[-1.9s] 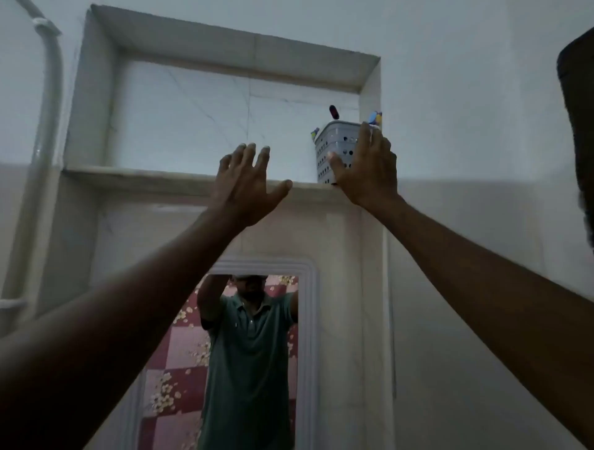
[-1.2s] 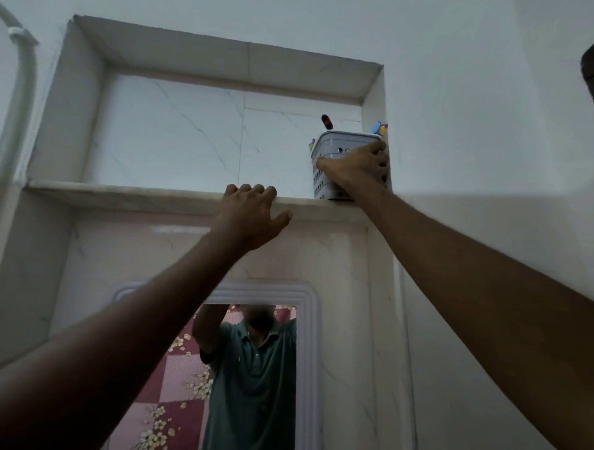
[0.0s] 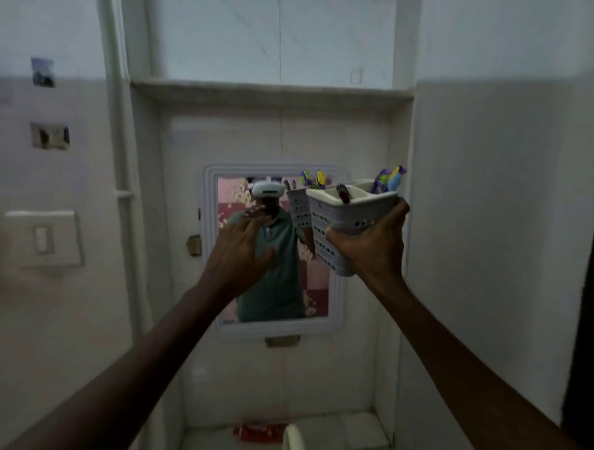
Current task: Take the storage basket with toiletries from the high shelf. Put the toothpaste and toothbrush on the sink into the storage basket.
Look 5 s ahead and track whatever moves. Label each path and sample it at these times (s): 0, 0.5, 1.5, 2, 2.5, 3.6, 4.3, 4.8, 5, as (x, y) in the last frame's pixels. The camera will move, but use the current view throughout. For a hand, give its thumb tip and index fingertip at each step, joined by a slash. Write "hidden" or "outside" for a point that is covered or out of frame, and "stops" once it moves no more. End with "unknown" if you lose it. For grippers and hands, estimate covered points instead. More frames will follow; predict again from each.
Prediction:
gray perforated toiletry basket: (353, 227) (357, 370) outside stops
red toothpaste tube with white cap: hidden outside outside outside (296, 411) outside outside outside outside
left hand: (277, 246)/(265, 223) (290, 388)/(278, 364) outside outside (288, 418)/(287, 399) outside/(330, 447) outside/(333, 442) outside/(326, 437) (298, 412)/(295, 409)
right hand: (325, 226)/(384, 198) (334, 386)/(378, 365) outside stops

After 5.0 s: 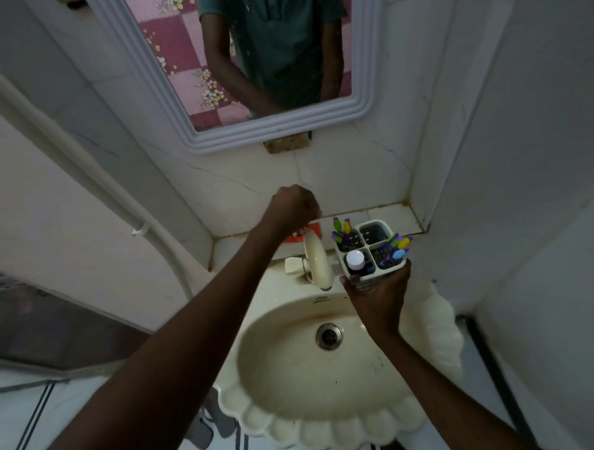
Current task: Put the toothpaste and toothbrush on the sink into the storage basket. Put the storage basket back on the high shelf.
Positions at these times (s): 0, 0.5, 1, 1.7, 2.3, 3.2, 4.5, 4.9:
gray perforated toiletry basket: (370, 253) (370, 253) (368, 253) (368, 256) (367, 255) (372, 256) outside hidden
red toothpaste tube with white cap: (355, 263) (356, 262) (355, 261) (355, 262) (355, 263) (355, 263) outside hidden
orange toothpaste tube with red cap: (303, 234) (289, 231) (296, 229) (362, 211) (372, 218) (373, 231) hidden hidden
left hand: (317, 214)/(313, 212) (277, 251)/(275, 224) (284, 241)/(277, 232) (345, 196)/(352, 180) (365, 208)/(370, 197) (375, 223)/(356, 215) outside unknown
right hand: (342, 279)/(398, 256) (342, 284)/(393, 259) (341, 283)/(393, 258) (343, 282)/(394, 257) (345, 279)/(396, 256) (345, 280)/(395, 253) outside unknown

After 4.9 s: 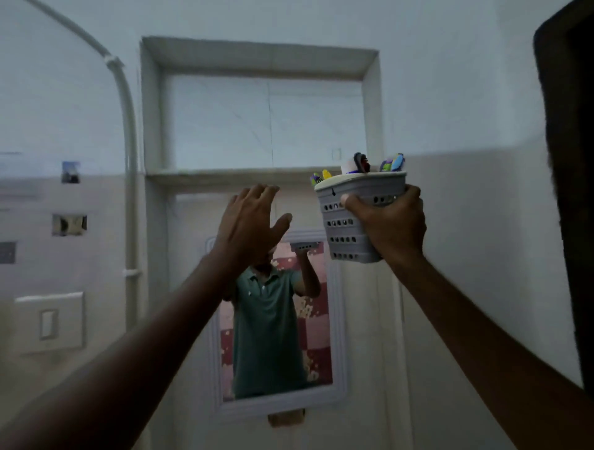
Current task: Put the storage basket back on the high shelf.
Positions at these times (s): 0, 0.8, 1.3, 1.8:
gray perforated toiletry basket: (360, 213) (353, 122) (352, 136) (352, 137)
red toothpaste tube with white cap: (349, 167) (337, 83) (339, 104) (340, 107)
left hand: (288, 215)/(274, 190) (301, 191)/(287, 162) (298, 191)/(285, 162) (297, 192)/(286, 163)
right hand: (345, 195)/(394, 190) (336, 103)/(379, 99) (336, 122)/(378, 121) (339, 140)/(376, 130)

